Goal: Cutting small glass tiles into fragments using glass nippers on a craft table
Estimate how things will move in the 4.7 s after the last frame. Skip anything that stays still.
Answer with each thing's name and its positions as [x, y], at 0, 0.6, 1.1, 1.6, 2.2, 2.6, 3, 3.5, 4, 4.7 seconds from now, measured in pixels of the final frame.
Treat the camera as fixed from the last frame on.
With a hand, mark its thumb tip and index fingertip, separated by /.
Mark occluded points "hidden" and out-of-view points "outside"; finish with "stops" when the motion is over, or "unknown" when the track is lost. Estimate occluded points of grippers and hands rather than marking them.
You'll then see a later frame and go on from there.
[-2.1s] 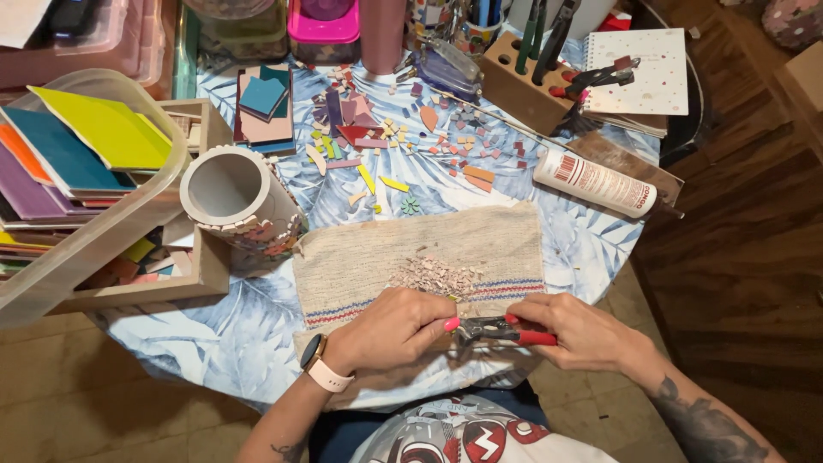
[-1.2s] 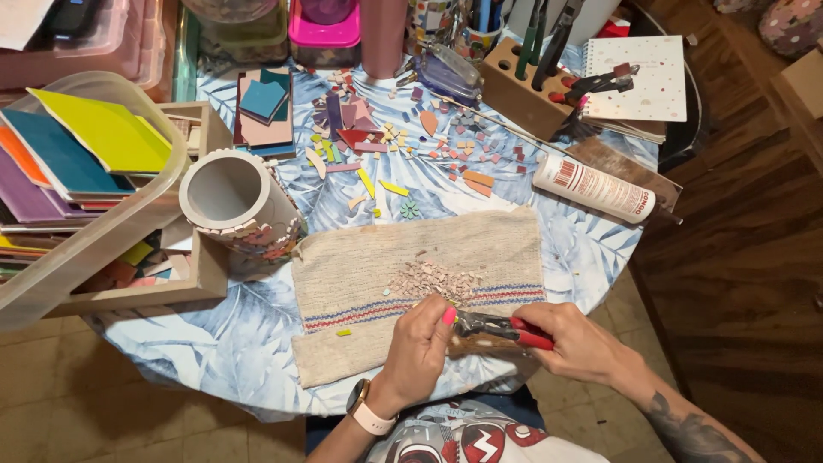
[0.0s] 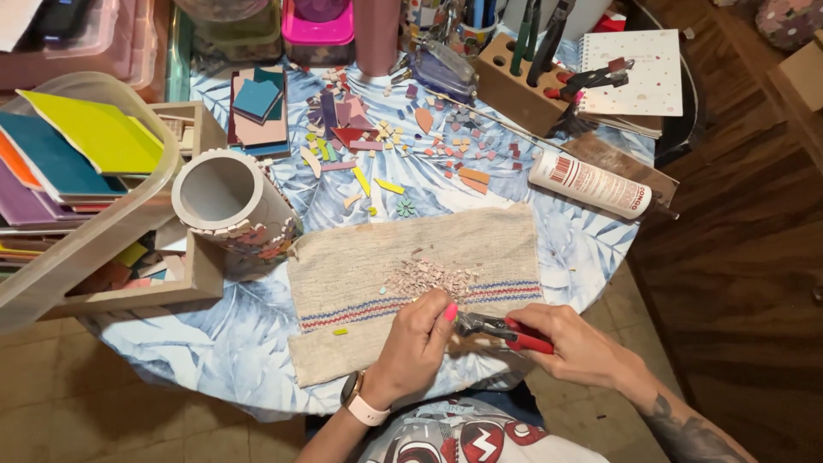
left hand: [453, 308]/[444, 331] [451, 313]/[446, 335] [459, 316]/[451, 330] [453, 318]/[449, 331] [454, 323]/[446, 333] [457, 326]/[444, 334] [450, 322]/[449, 339] [453, 322]/[445, 342] stops
right hand: [525, 346]/[503, 326] [536, 345]/[522, 341] [536, 347]/[505, 327] [526, 345]/[511, 335] [534, 345]/[505, 318] [529, 343]/[509, 326] [532, 343]/[509, 324] [533, 345]/[508, 327] [533, 346]/[512, 331] [531, 344]/[508, 323]

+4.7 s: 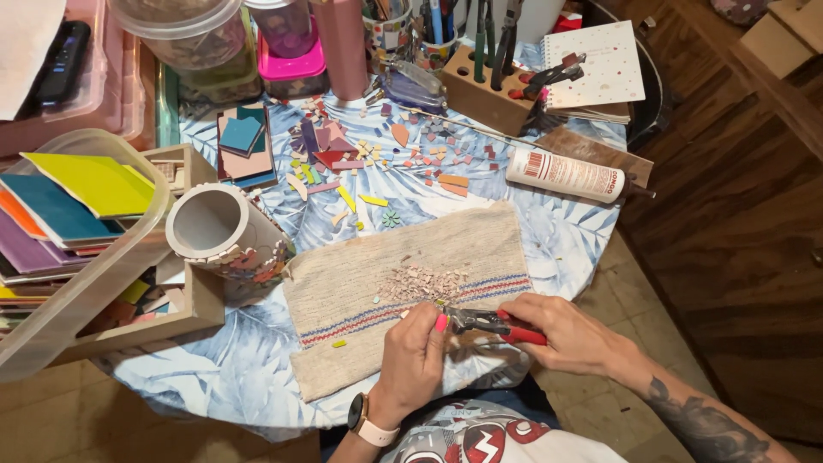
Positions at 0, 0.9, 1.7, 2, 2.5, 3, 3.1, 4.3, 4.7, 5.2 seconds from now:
red-handled tile nippers: [487, 323] [490, 324] [487, 318] [488, 287] [501, 249] stops
small yellow-green tile fragment: [445, 310] [448, 309] [446, 298] hidden hidden hidden hidden [350, 198] [350, 214] [344, 217]
left hand: [442, 318]/[438, 340] [446, 319]/[440, 341] [444, 306]/[438, 330] [444, 290]/[444, 316] [419, 270]/[423, 297] [380, 270]/[390, 272] [371, 265]/[382, 256] [379, 274]/[387, 256] [387, 283]/[396, 259] [385, 276]/[396, 260]
right hand: [520, 334]/[496, 317] [523, 336]/[500, 318] [518, 319]/[514, 319] [506, 298]/[504, 276] [496, 270]/[522, 227] [381, 257]/[370, 247] [377, 245]/[367, 244] [348, 210]/[337, 202] [355, 213]/[351, 207] [348, 216]/[341, 212]

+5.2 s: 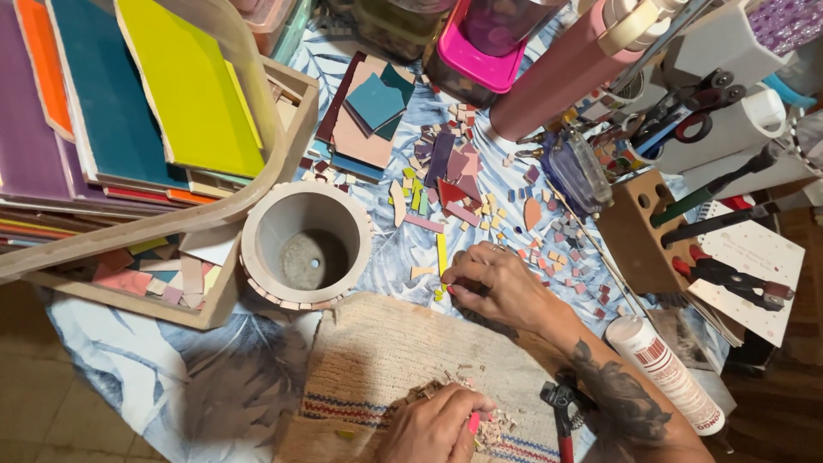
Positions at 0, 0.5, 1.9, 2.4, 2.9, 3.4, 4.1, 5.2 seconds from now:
red-handled tile nippers: [563, 414] [563, 414] outside outside outside outside [546, 457] [548, 451]
short yellow-green tile strip: [345, 435] [345, 435] [357, 432] [396, 438] [435, 444] [476, 450] outside outside
left hand: [468, 416]/[491, 406] [469, 418]/[490, 409] outside outside outside outside outside outside
right hand: [449, 291]/[443, 279] [448, 289]/[442, 282] outside outside outside outside outside outside

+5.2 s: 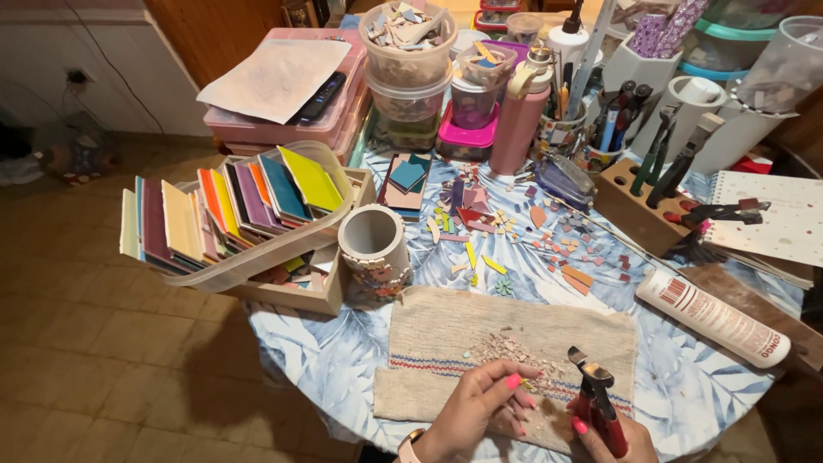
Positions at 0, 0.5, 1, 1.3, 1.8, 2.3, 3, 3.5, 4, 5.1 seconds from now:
red-handled tile nippers: [597, 396] [594, 394] [595, 400] [598, 402] [597, 400] [598, 402] [569, 400] [555, 397] [558, 400] [563, 402]
short yellow-green tile strip: [527, 385] hidden hidden hidden [468, 324] [467, 325] [501, 350] [516, 367] [524, 374] [529, 374]
left hand: [520, 379]/[537, 375] [514, 373]/[511, 372] [492, 345]/[494, 343] [469, 323]/[468, 311] [477, 332]/[468, 311] [477, 335]/[469, 314] [497, 344]/[501, 334] [510, 364]/[512, 349] [513, 371]/[517, 362] [524, 370]/[526, 363]
right hand: [576, 422]/[573, 410] [574, 419]/[569, 412] [578, 427]/[574, 413] [579, 429]/[573, 416] [578, 427]/[572, 418] [579, 428]/[573, 417] [599, 441]/[579, 401] [574, 422]/[572, 394] [577, 422]/[574, 398] [588, 420]/[604, 438]

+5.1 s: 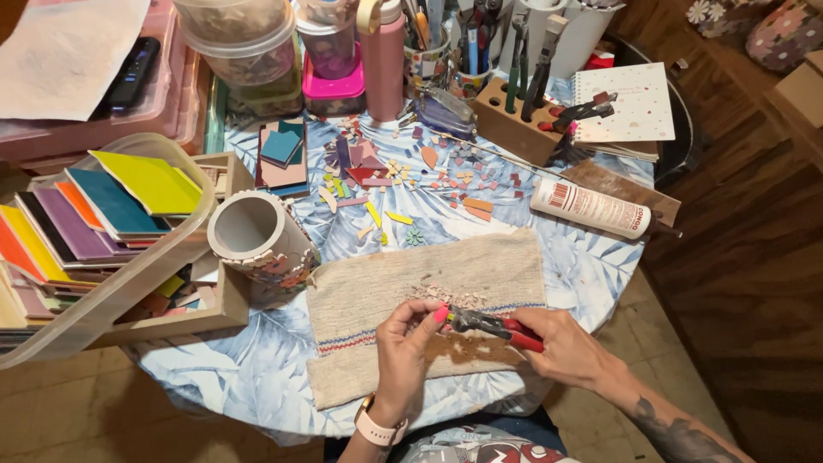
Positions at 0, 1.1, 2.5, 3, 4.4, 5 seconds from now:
red-handled tile nippers: [489, 325] [502, 334] [490, 339] [490, 341] [494, 349] [494, 348]
short yellow-green tile strip: [449, 315] [460, 323] [448, 326] [446, 326] [454, 338] [453, 342]
left hand: [443, 313]/[444, 306] [460, 314]/[469, 307] [441, 319]/[443, 318] [439, 319]/[439, 319] [452, 328]/[464, 324] [455, 334]/[463, 336]
right hand: [512, 333]/[528, 343] [525, 346]/[514, 339] [504, 353]/[500, 339] [502, 359]/[499, 338] [510, 366]/[502, 348] [521, 359]/[490, 333]

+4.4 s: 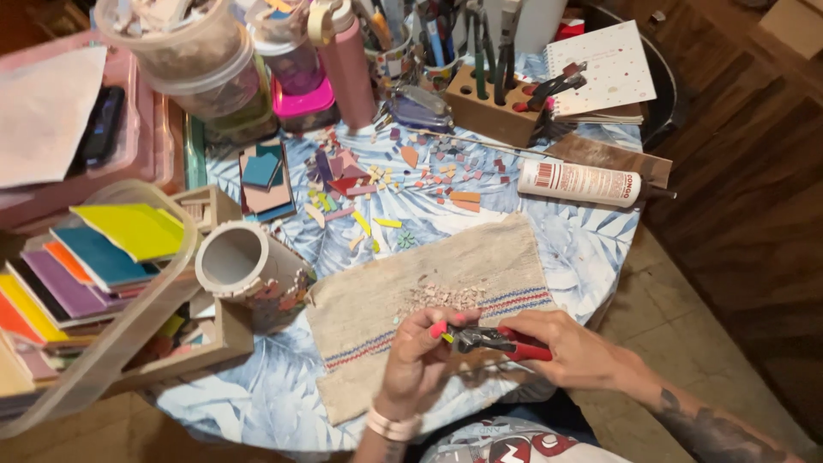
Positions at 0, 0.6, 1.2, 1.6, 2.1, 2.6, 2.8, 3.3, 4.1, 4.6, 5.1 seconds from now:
red-handled tile nippers: [492, 341] [492, 339] [493, 341] [493, 343] [497, 329] [501, 335] [505, 336] [509, 325] [505, 318] stops
short yellow-green tile strip: [447, 337] [447, 341] [446, 342] [446, 347] [453, 321] [457, 324] [458, 326] [462, 329] [463, 314] hidden hidden
left hand: [444, 326]/[455, 322] [448, 332]/[457, 333] [448, 333]/[463, 333] [448, 338]/[466, 340] [440, 326]/[443, 336] [460, 320]/[442, 335] [470, 327]/[448, 339] [461, 309]/[456, 330] [458, 315]/[460, 331] [456, 313]/[458, 334] [463, 312]/[463, 333]
right hand: [509, 356]/[500, 338] [520, 347]/[486, 325] [523, 345]/[488, 324] [524, 346]/[497, 334] [525, 338]/[510, 324] [536, 340]/[524, 329] [549, 340]/[529, 321] [539, 344]/[513, 324] [533, 328]/[534, 326] [533, 328]/[533, 324] [534, 325]/[541, 326]

